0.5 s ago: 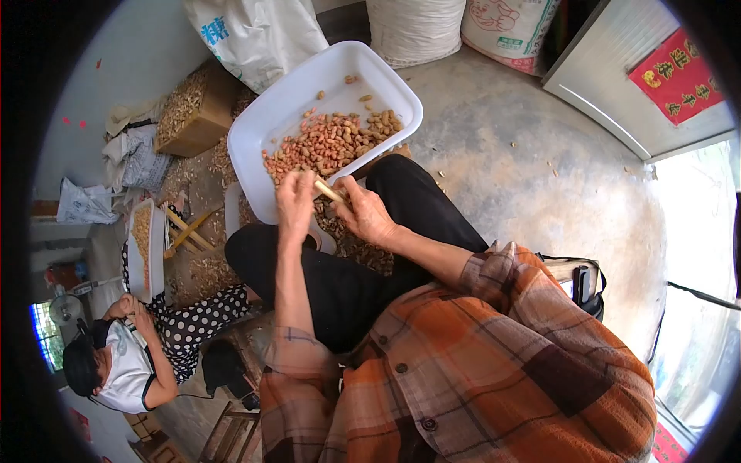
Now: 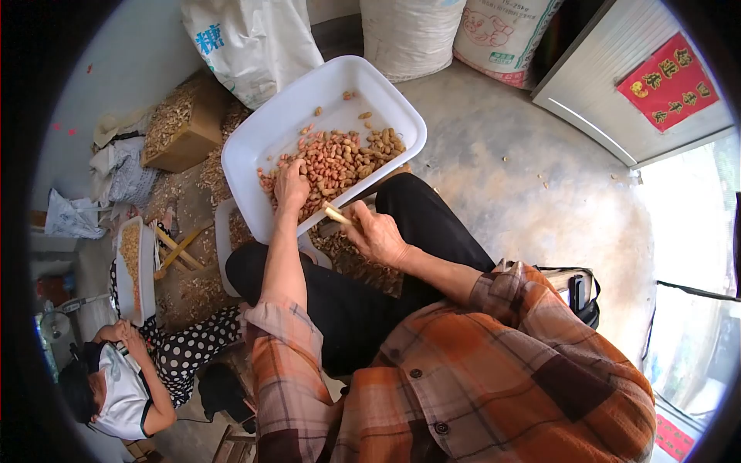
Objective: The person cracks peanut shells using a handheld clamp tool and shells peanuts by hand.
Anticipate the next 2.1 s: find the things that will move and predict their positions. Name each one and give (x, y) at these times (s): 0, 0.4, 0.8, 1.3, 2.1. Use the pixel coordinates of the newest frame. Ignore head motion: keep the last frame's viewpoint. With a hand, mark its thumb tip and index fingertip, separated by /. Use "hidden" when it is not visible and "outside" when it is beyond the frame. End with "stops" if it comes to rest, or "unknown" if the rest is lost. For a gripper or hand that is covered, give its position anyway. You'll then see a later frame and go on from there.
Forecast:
peanut in its shell: hidden hidden (314, 206) (314, 219) (328, 217)
left hand: (302, 176)/(300, 167) (301, 168)/(299, 165) (311, 216)/(310, 200) (314, 225)/(311, 213) (326, 225)/(328, 213)
right hand: (348, 228)/(354, 216) (347, 223)/(354, 211) (342, 221)/(348, 218) (343, 229)/(346, 224) (344, 226)/(349, 236)

